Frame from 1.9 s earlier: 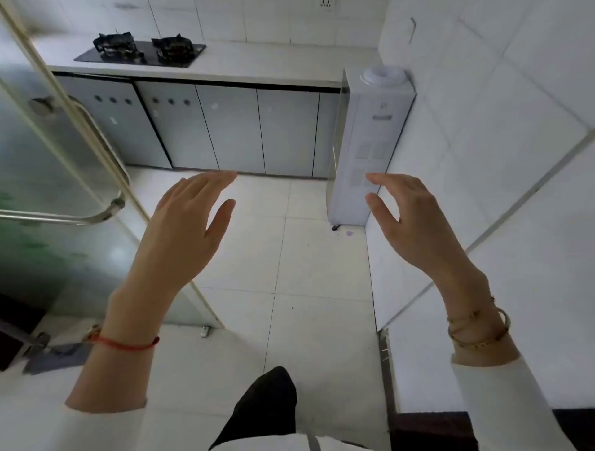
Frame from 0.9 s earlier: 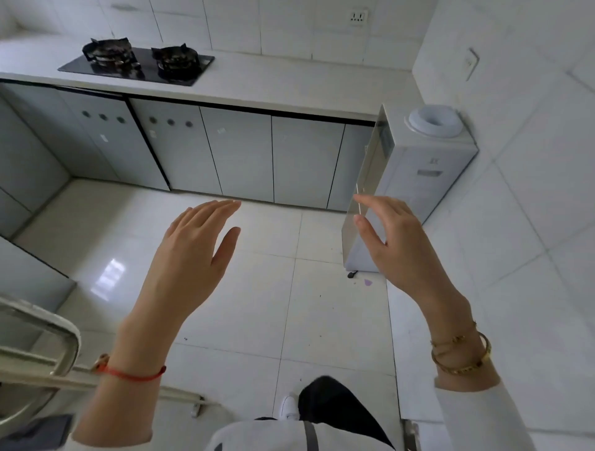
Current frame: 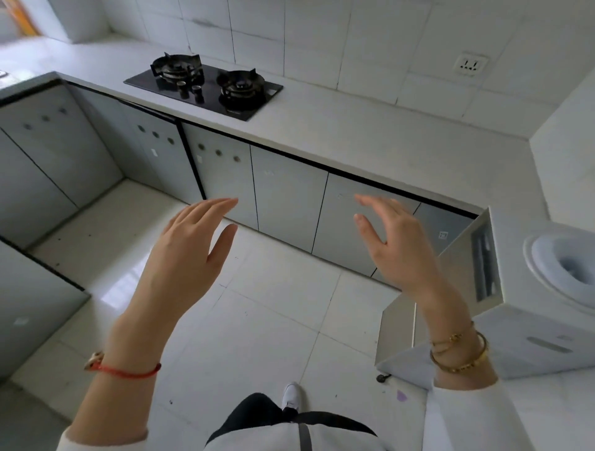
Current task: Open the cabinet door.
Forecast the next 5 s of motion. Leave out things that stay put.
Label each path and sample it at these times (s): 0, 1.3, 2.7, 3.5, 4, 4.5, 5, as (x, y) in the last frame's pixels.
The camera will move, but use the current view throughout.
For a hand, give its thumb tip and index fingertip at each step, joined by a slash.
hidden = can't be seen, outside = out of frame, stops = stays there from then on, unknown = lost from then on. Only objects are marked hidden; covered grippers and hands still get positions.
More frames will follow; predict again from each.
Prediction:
left hand: (231, 228)/(233, 201) (259, 97)/(261, 89) (281, 184)/(282, 176) (285, 207)/(286, 199) (307, 180)/(309, 172) (311, 168)/(313, 166) (307, 173)/(309, 170)
right hand: (359, 216)/(357, 198) (328, 100)/(329, 96) (323, 181)/(323, 176) (318, 203)/(319, 196) (325, 182)/(328, 174) (327, 180)/(330, 172) (322, 182)/(326, 172)

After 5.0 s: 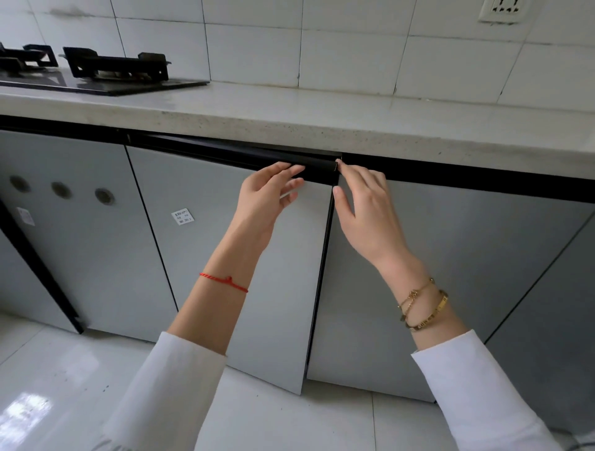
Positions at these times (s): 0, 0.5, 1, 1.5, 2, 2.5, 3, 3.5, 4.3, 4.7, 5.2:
grey cabinet door with square sticker: (242, 265) (222, 282) (205, 296) (144, 339) (112, 337) (92, 312) (101, 313) (100, 320) (64, 302) stops
left hand: (291, 170)/(293, 164) (269, 218)/(260, 185) (248, 298)/(201, 246) (83, 356)/(31, 307) outside outside outside outside (194, 256)/(177, 213) (289, 223)/(280, 183) (327, 200)/(317, 168)
right hand: (339, 187)/(342, 162) (322, 218)/(316, 182) (253, 260)/(246, 212) (78, 304)/(36, 243) outside outside outside outside (222, 223)/(225, 174) (314, 205)/(326, 165) (342, 183)/(358, 145)

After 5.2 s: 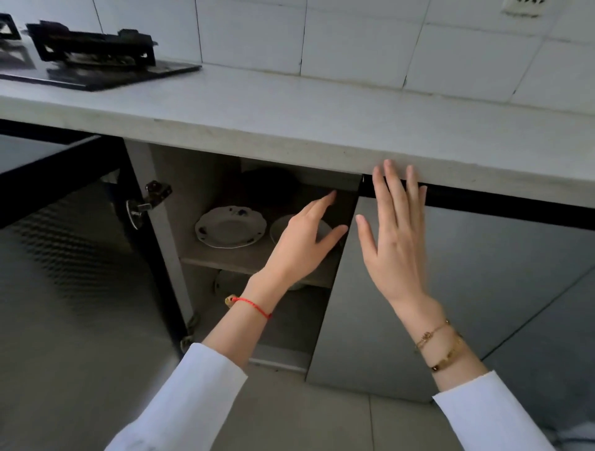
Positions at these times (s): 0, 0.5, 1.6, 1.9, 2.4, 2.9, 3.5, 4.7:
grey cabinet door with torn sticker: (442, 288) (434, 297) (433, 371) (466, 407) outside (581, 440) (592, 429) (583, 450)
left hand: (346, 226)/(334, 187) (354, 235)/(354, 201) (413, 363)/(425, 327) (493, 450)/(512, 414) outside outside outside outside
right hand: (365, 210)/(385, 169) (373, 219)/(390, 175) (454, 353)/(506, 302) (543, 432)/outside outside unknown

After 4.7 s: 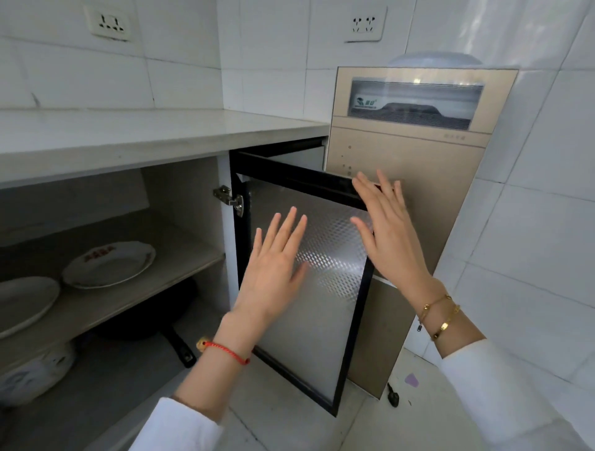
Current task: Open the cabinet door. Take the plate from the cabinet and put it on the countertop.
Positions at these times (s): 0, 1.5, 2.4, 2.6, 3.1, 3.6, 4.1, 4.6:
grey cabinet door with torn sticker: (299, 279) (311, 295) stops
left hand: (304, 259)/(302, 214) outside outside outside outside outside outside outside
right hand: (354, 213)/(359, 179) outside outside outside outside outside/(11, 372) outside/(89, 421) outside/(104, 422)

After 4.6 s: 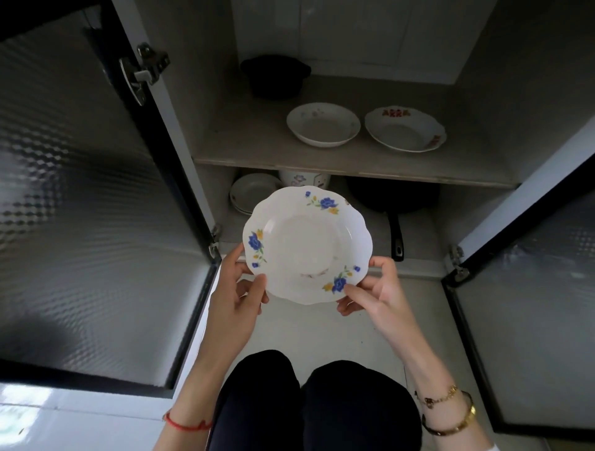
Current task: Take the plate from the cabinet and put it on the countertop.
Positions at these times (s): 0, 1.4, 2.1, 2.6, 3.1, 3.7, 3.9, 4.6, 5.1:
scalloped white plate with blue flowers: (308, 245) hidden outside outside outside stops

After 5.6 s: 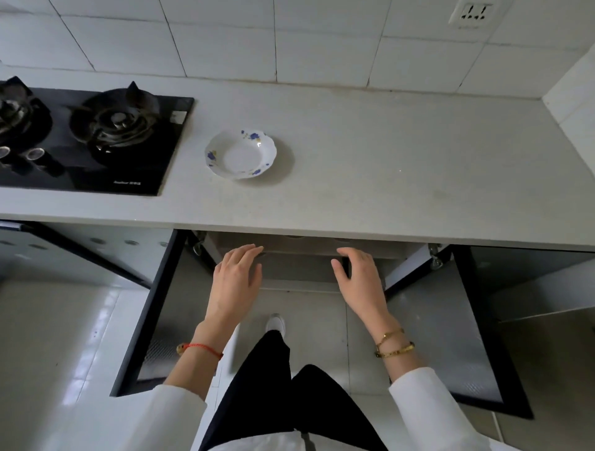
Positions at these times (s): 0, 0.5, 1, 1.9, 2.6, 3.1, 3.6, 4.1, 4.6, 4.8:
round white plate with pink flowers: hidden (290, 234) (290, 234) (290, 227) (288, 247) (285, 259) (280, 262) (273, 278) (293, 234) (304, 199)
left hand: (256, 265)/(260, 248) (259, 256)/(258, 244) (265, 246)/(264, 234) (272, 220)/(270, 222) (266, 240)/(267, 239) (263, 255)/(264, 251) (256, 272)/(258, 267) (242, 300)/(244, 295) (250, 257)/(252, 249) (260, 223)/(263, 217)
right hand: (335, 261)/(339, 250) (312, 255)/(315, 248) (309, 246)/(312, 240) (311, 226)/(315, 228) (309, 245)/(309, 252) (307, 257)/(306, 261) (307, 271)/(306, 272) (310, 291)/(309, 295) (338, 254)/(335, 258) (346, 224)/(344, 230)

